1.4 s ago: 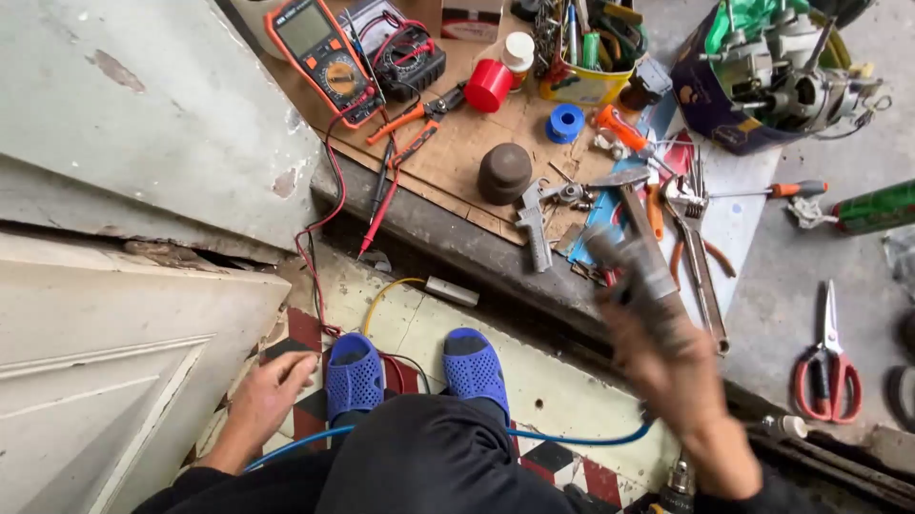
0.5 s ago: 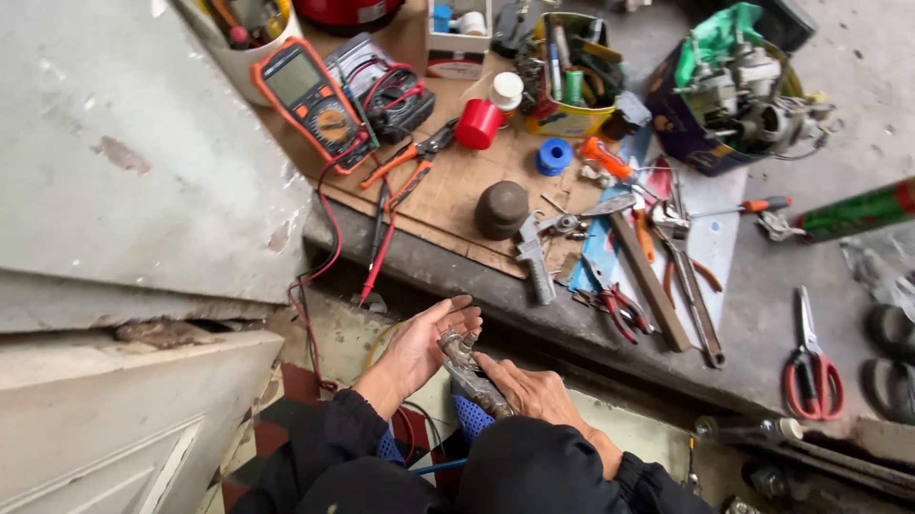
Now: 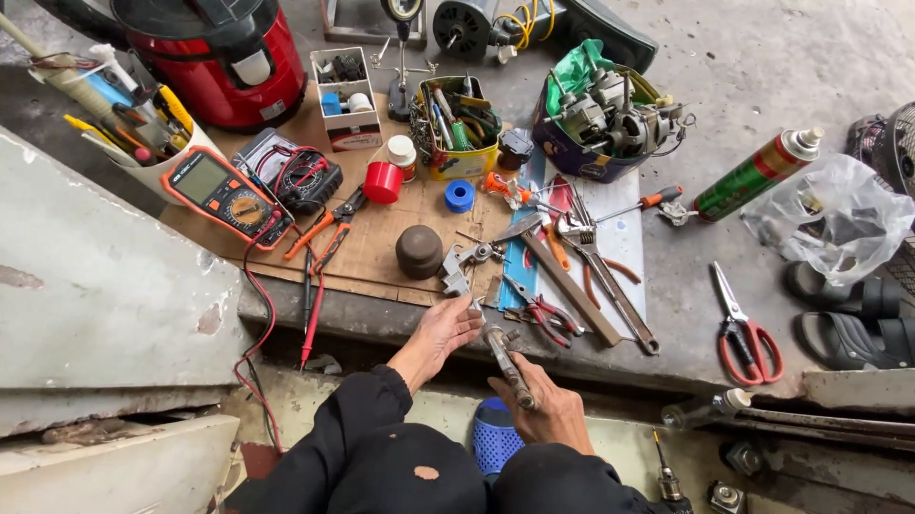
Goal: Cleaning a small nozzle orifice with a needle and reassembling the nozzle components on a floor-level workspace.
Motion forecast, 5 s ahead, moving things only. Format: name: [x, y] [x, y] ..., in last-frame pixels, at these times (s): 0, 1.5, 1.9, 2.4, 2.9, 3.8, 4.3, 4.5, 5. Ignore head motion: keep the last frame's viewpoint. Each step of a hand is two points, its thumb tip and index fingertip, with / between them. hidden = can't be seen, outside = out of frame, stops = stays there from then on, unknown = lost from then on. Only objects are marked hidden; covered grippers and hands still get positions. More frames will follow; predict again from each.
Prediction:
silver metal spray gun: [505, 360] [482, 287] [420, 232] [461, 312] [499, 330] [524, 348] [505, 348] [502, 350] [515, 347]
blue air hose with coupler: hidden outside [318, 393] outside outside [457, 480] outside outside outside
left hand: [465, 299]/[471, 304] [462, 337]/[444, 358] [417, 313]/[411, 300] [472, 412]/[461, 394] [458, 413]/[461, 408] [469, 423]/[478, 429] [465, 434]/[474, 433] [476, 447]/[464, 435] [480, 437]/[487, 440]
right hand: [499, 387]/[510, 356] [549, 312]/[543, 294] [596, 276]/[568, 254] [466, 326]/[433, 317] [502, 341]/[488, 333] [537, 333]/[496, 312] [510, 342]/[469, 323] [507, 347]/[465, 330] [525, 340]/[488, 315]

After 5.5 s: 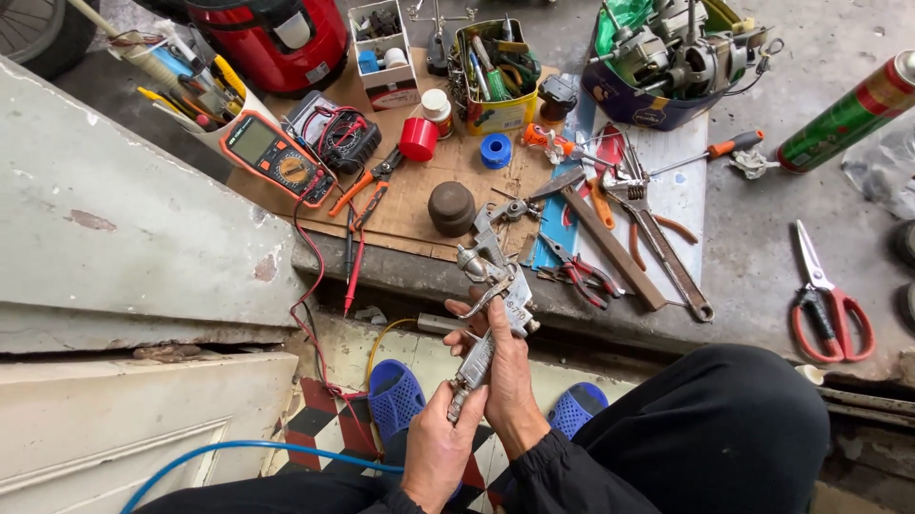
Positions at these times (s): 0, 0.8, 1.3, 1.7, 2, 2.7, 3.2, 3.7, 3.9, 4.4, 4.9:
silver metal spray gun: [495, 311] [493, 285] [428, 272] [401, 239] [397, 225] [379, 243] [365, 270] [366, 285] [388, 281] [393, 285] [385, 266]
large adjustable wrench: [661, 250] [661, 250] [661, 250] [650, 220] [643, 233] [627, 233] [544, 316] [552, 322] [552, 326] [560, 316] [550, 315]
blue air hose with coupler: [279, 447] [387, 450] outside stops
left hand: [483, 397]/[474, 404] [413, 327]/[383, 319] [405, 270]/[429, 265] [382, 232]/[400, 227] [381, 216]/[405, 215] [360, 240]/[379, 225] [344, 273]/[373, 267] [393, 324]/[378, 336] [390, 304]/[395, 350] [400, 295]/[444, 290] [378, 279]/[410, 273]
right hand: [500, 303]/[471, 287] [476, 319]/[491, 280] [491, 293]/[490, 268] [626, 216]/[646, 201] [633, 235]/[650, 222] [642, 188]/[614, 227] [537, 254]/[532, 265] [537, 263]/[536, 272] [537, 266]/[537, 277] [559, 251]/[551, 262] [539, 270]/[529, 278]

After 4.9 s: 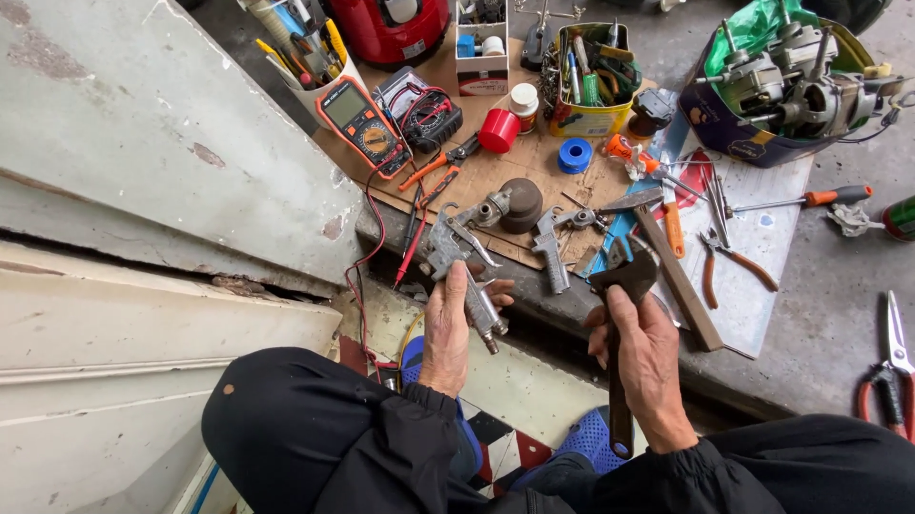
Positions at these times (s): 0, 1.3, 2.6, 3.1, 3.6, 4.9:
silver metal spray gun: [460, 257] [449, 262] [504, 300] [513, 317] [516, 316] [524, 325]
large adjustable wrench: [620, 343] [604, 348] [621, 343] [629, 336] [628, 339] [653, 358]
left hand: [453, 268]/[482, 268] [480, 280]/[484, 280] [489, 292]/[513, 295] [495, 308]/[507, 309] [520, 320]/[511, 338] [517, 321]/[511, 343]
right hand: [616, 294]/[602, 300] [587, 311]/[574, 322] [588, 322]/[586, 300] [589, 330]/[605, 305] [585, 323]/[604, 310] [611, 311]/[611, 314]

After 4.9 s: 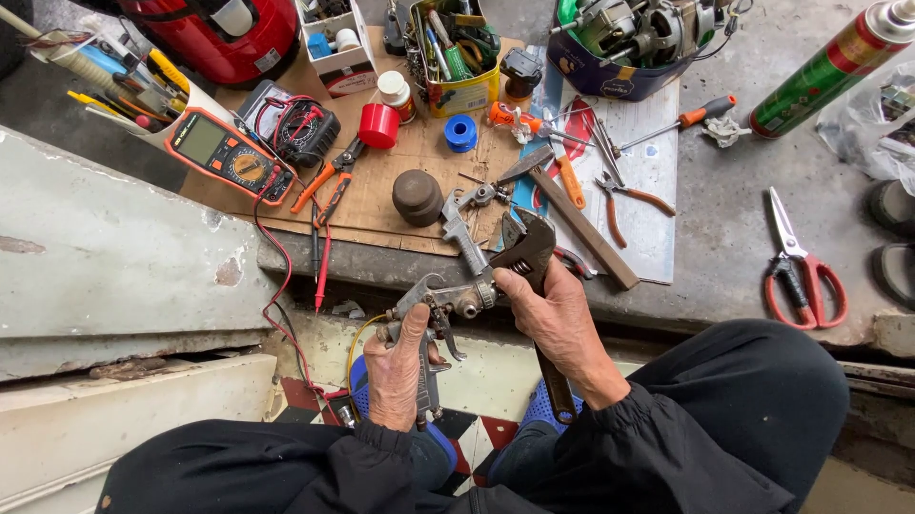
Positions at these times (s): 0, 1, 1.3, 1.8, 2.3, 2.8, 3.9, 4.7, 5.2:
silver metal spray gun: [433, 314] [311, 279] [329, 280] [360, 285] [371, 291] [398, 292] [347, 329] [356, 335] [373, 324]
large adjustable wrench: [540, 314] [423, 345] [420, 352] [420, 358] [446, 309] [443, 316] [439, 282] [426, 289] [427, 283]
left hand: [423, 313]/[428, 335] [268, 252]/[316, 260] [307, 250]/[344, 262] [355, 253]/[380, 273] [342, 273]/[336, 251] [382, 285]/[406, 300] [339, 337]/[356, 342] [351, 343]/[364, 340] [336, 333]/[367, 331]
right hand: [502, 279]/[506, 280] [416, 372]/[419, 364] [425, 381]/[420, 358] [429, 385]/[410, 353] [415, 352]/[410, 292] [395, 295]/[395, 268] [434, 314]/[441, 299] [427, 318]/[433, 301] [427, 308]/[442, 301]

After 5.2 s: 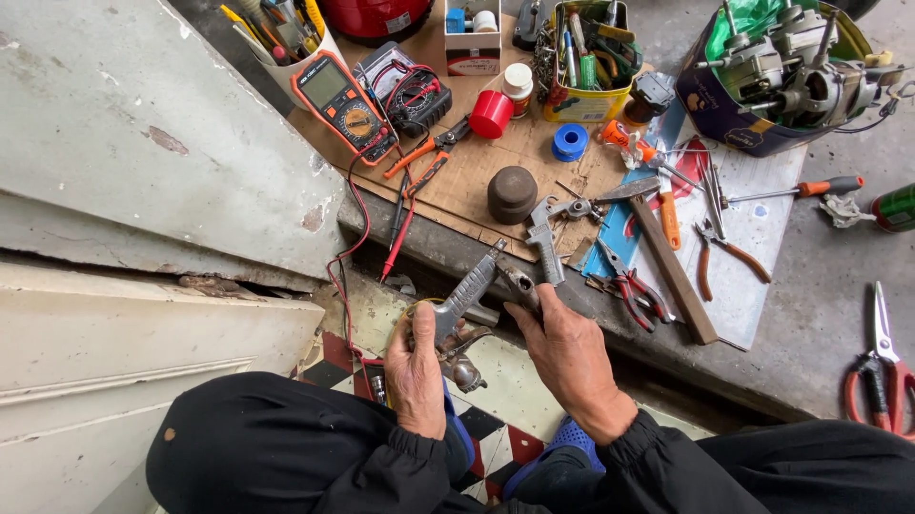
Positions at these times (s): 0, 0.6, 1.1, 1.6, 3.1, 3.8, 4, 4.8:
silver metal spray gun: [455, 314] [477, 284] [761, 262] [825, 361] [841, 365] [793, 329] [768, 328] [626, 298]
large adjustable wrench: [522, 290] [543, 257] [876, 288] [879, 423] [852, 416] [848, 387] [848, 353] [741, 305]
left hand: [422, 313]/[443, 319] [442, 283]/[455, 283] [745, 232]/[728, 254] [839, 324]/[810, 333] [863, 393]/[848, 347] [739, 355]/[795, 298] [736, 370]/[779, 302] [631, 324]/[625, 308]
right hand: [514, 314]/[533, 313] [532, 288]/[557, 289] [832, 293]/[863, 316] [851, 413]/[848, 429] [824, 420]/[865, 412] [821, 395]/[876, 375] [831, 368]/[891, 332] [722, 344]/[741, 338]

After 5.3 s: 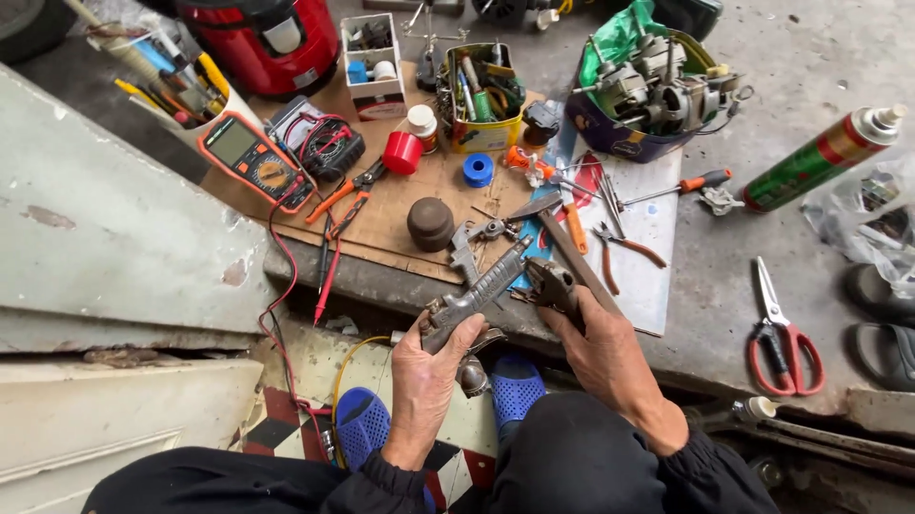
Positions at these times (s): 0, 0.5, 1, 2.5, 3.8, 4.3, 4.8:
silver metal spray gun: [469, 304] [481, 313] [487, 309] [488, 317] [482, 321] [484, 326] [476, 331]
large adjustable wrench: [555, 290] [560, 309] [562, 307] [562, 317] stops
left hand: [479, 329]/[472, 316] [491, 339]/[478, 336] [490, 327]/[483, 320] [479, 334]/[476, 328] [469, 338]/[473, 332] [479, 343]/[478, 340] [445, 325]/[479, 332]
right hand: [547, 320]/[555, 315] [556, 344]/[570, 332] [562, 340]/[566, 331] [560, 356]/[558, 327] [555, 350]/[556, 341] [550, 352]/[554, 355] [561, 343]/[563, 297]

